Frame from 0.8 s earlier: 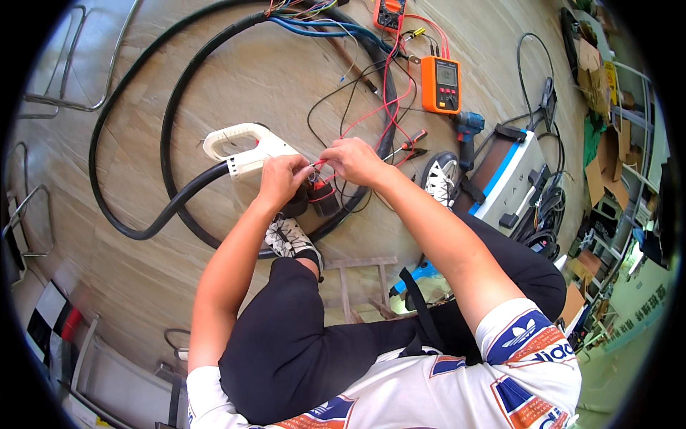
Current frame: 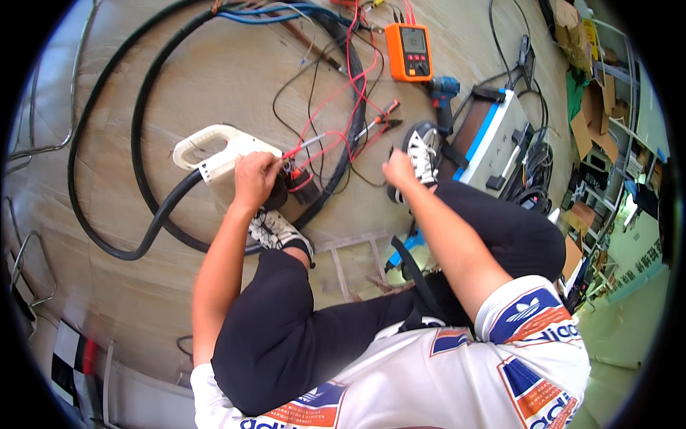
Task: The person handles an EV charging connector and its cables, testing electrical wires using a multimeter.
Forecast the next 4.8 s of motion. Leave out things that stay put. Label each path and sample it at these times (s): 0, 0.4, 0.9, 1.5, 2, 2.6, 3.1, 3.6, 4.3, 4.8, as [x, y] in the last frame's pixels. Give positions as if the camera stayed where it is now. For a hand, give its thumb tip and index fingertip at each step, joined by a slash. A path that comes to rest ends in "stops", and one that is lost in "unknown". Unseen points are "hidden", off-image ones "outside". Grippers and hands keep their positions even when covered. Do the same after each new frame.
black multimeter test probe: [391, 153] [387, 155] [382, 25] outside outside outside outside outside outside outside
right hand: [384, 161]/[393, 157] [384, 158]/[390, 157] [374, 29]/[377, 25] outside outside outside outside outside outside outside

